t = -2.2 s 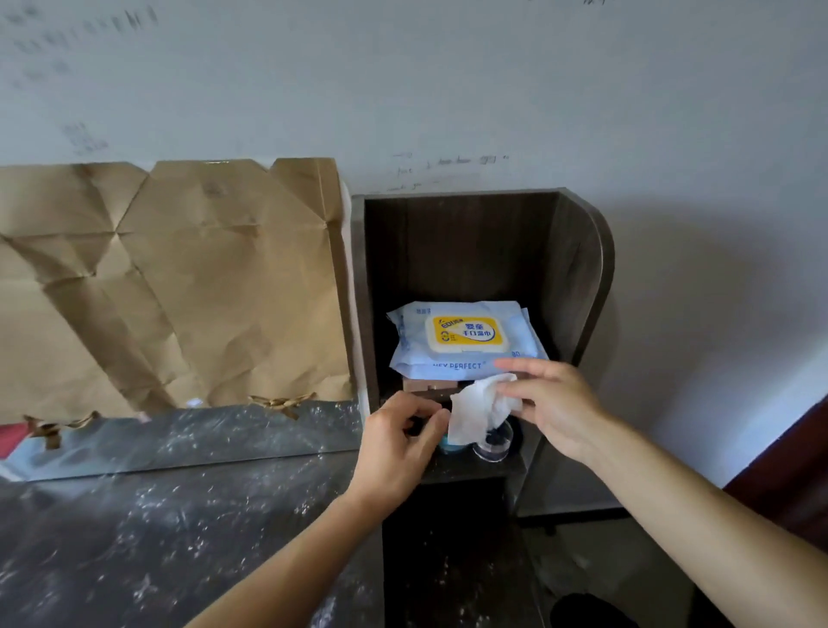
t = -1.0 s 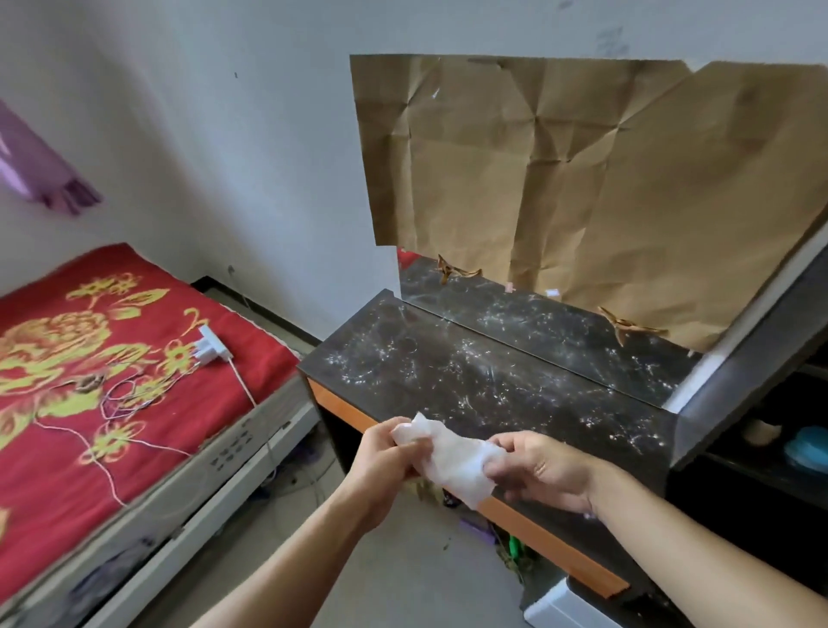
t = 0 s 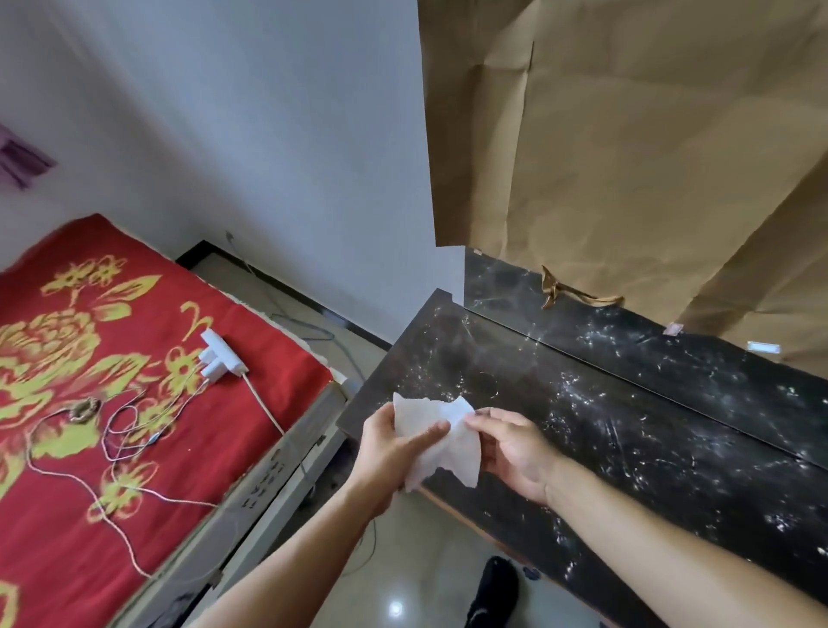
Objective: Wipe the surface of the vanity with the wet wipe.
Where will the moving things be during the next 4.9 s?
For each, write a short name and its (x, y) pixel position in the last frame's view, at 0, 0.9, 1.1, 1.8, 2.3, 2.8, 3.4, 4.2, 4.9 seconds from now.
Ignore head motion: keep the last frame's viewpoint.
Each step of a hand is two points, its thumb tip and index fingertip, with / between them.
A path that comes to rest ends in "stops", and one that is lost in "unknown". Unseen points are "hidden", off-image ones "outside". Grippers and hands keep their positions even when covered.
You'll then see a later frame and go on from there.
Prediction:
white wet wipe: (440, 438) (436, 362) (457, 367) (464, 393) (487, 373) (470, 386) (473, 388) (479, 395) (422, 282)
left hand: (445, 423)/(433, 416) (405, 362)/(399, 365) (416, 362)/(428, 363) (433, 345)/(444, 362) (441, 340)/(445, 352) (398, 354)/(397, 354) (447, 363)/(456, 354) (432, 397)/(442, 400) (359, 379)/(358, 394)
right hand: (462, 422)/(464, 424) (472, 369)/(487, 376) (492, 379)/(510, 389) (510, 407)/(513, 403) (545, 370)/(549, 386) (486, 352)/(494, 353) (497, 396)/(501, 392) (526, 399)/(513, 395) (423, 278)/(431, 286)

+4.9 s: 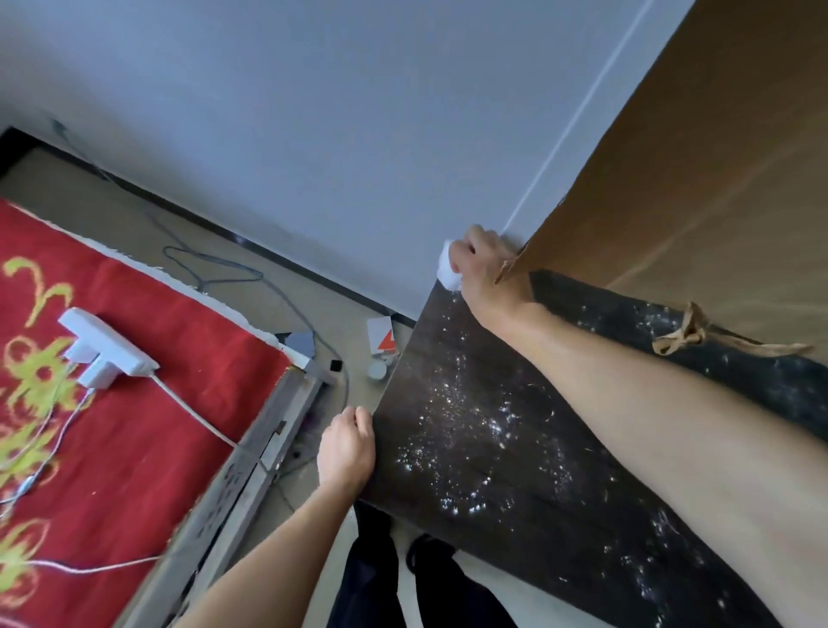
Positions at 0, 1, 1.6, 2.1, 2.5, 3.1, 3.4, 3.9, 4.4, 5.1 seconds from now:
white wet wipe: (450, 265) (465, 281) (462, 292) (474, 290) (409, 364) (494, 297) (476, 347) (537, 326) (567, 343) (500, 433)
left hand: (358, 410)/(362, 434) (353, 409)/(361, 431) (352, 410)/(362, 432) (352, 410)/(362, 432) (353, 409)/(361, 431) (351, 410)/(361, 431) (352, 410)/(363, 433) (352, 411)/(363, 434) (410, 333)/(405, 346) (411, 332)/(405, 361)
right hand: (457, 263)/(458, 268) (468, 307)/(459, 278) (464, 311)/(459, 300) (486, 312)/(475, 284) (425, 377)/(404, 360) (500, 321)/(487, 292) (482, 359)/(465, 355) (535, 336)/(532, 326) (569, 361)/(557, 344) (503, 450)/(489, 430)

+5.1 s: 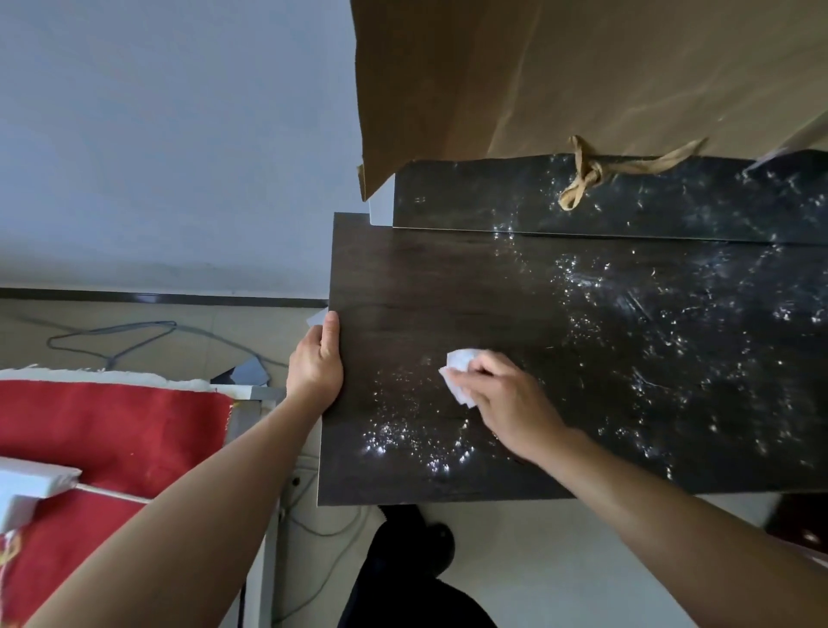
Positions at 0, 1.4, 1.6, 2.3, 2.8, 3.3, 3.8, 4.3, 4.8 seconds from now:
white wet wipe: (461, 372) (428, 483) (475, 370) (414, 456) (405, 440) (391, 480) (372, 470) (447, 443) (444, 408)
left hand: (327, 311)/(339, 344) (330, 311)/(338, 351) (327, 312)/(337, 347) (326, 311)/(339, 344) (330, 312)/(338, 334) (331, 312)/(335, 328) (331, 310)/(341, 321) (336, 310)/(350, 335) (338, 312)/(346, 342)
right hand: (470, 387)/(449, 374) (428, 500)/(416, 486) (478, 389)/(466, 370) (430, 477)/(402, 453) (415, 456)/(389, 437) (405, 501)/(370, 484) (383, 489)/(352, 478) (456, 469)/(439, 434) (450, 437)/(442, 401)

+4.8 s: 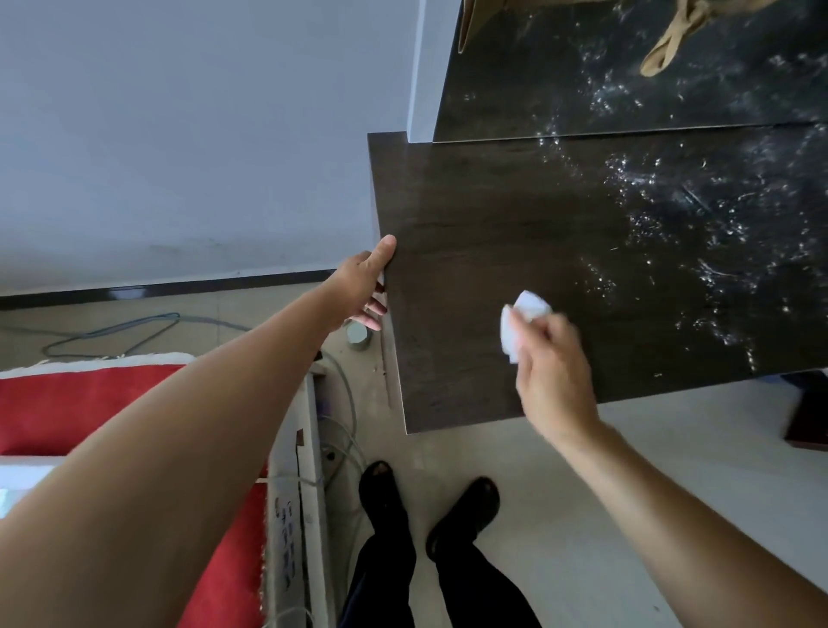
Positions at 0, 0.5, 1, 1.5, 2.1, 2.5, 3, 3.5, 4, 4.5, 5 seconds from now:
white wet wipe: (520, 320) (472, 291) (522, 385) (606, 358) (622, 265) (604, 231) (583, 234) (562, 234) (528, 156) (501, 155) (488, 162)
left hand: (392, 236)/(396, 276) (393, 237)/(395, 276) (442, 294)/(434, 252) (502, 329)/(474, 304) (493, 328)/(465, 300) (491, 329)/(466, 301) (493, 330)/(467, 302) (498, 329)/(469, 302) (459, 268)/(429, 242) (457, 261)/(428, 237) (455, 261)/(428, 235)
right hand: (531, 347)/(516, 314) (480, 333)/(465, 289) (536, 429)/(513, 381) (620, 389)/(595, 364) (639, 301)/(615, 277) (616, 263)/(596, 235) (590, 254)/(575, 244) (576, 258)/(563, 249) (536, 177)/(527, 160) (522, 167)/(499, 154) (506, 171)/(487, 165)

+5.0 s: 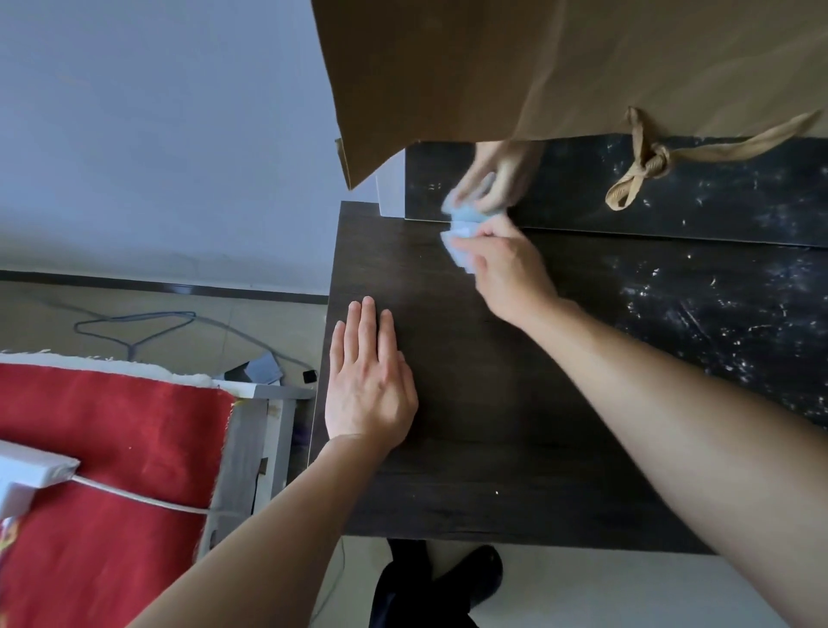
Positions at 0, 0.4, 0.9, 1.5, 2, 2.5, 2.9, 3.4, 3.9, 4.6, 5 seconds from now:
white wet wipe: (461, 246) (471, 341) (403, 240) (544, 623) (680, 498) (714, 448) (664, 509) (696, 429) (702, 329) (595, 259) (591, 253)
left hand: (395, 352)/(379, 315) (394, 353)/(379, 315) (363, 354)/(344, 313) (370, 359)/(357, 318) (525, 442)/(511, 399) (530, 439)/(512, 394) (532, 435)/(514, 395) (535, 436)/(515, 395) (507, 373)/(493, 335) (498, 354)/(481, 316) (496, 356)/(482, 318)
right hand: (477, 259)/(459, 249) (480, 362)/(460, 341) (421, 263)/(404, 232) (560, 626)/outside (691, 549)/(669, 505) (726, 486)/(699, 449) (674, 544)/(645, 508) (706, 474)/(685, 430) (704, 366)/(689, 318) (595, 293)/(590, 253) (592, 279)/(592, 244)

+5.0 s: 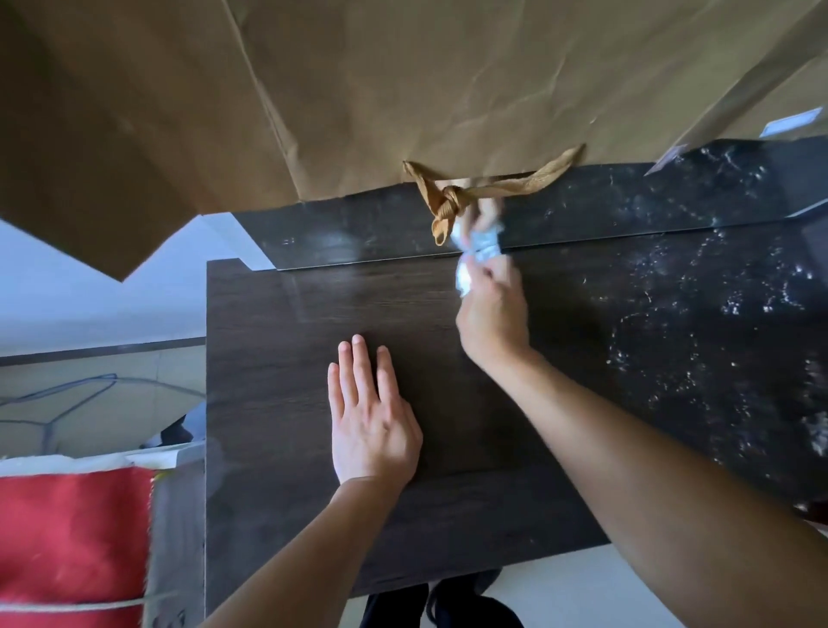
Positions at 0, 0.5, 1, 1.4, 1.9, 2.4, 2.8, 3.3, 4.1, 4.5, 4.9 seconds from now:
white wet wipe: (470, 272) (494, 311) (549, 309) (514, 351) (543, 478) (618, 514) (713, 476) (616, 453) (589, 360) (612, 300) (628, 265)
left hand: (389, 394)/(373, 355) (390, 392)/(374, 353) (390, 394)/(374, 355) (388, 473)/(375, 424) (391, 536)/(375, 483) (392, 540)/(375, 485) (468, 494)/(454, 447) (470, 457)/(446, 420) (486, 445)/(445, 407) stops
right hand: (475, 296)/(470, 263) (515, 331)/(482, 313) (558, 330)/(538, 313) (524, 371)/(496, 354) (561, 498)/(523, 484) (628, 545)/(605, 517) (724, 497)/(705, 467) (638, 480)/(608, 447) (607, 392)/(582, 355) (623, 333)/(606, 288) (632, 288)/(621, 252)

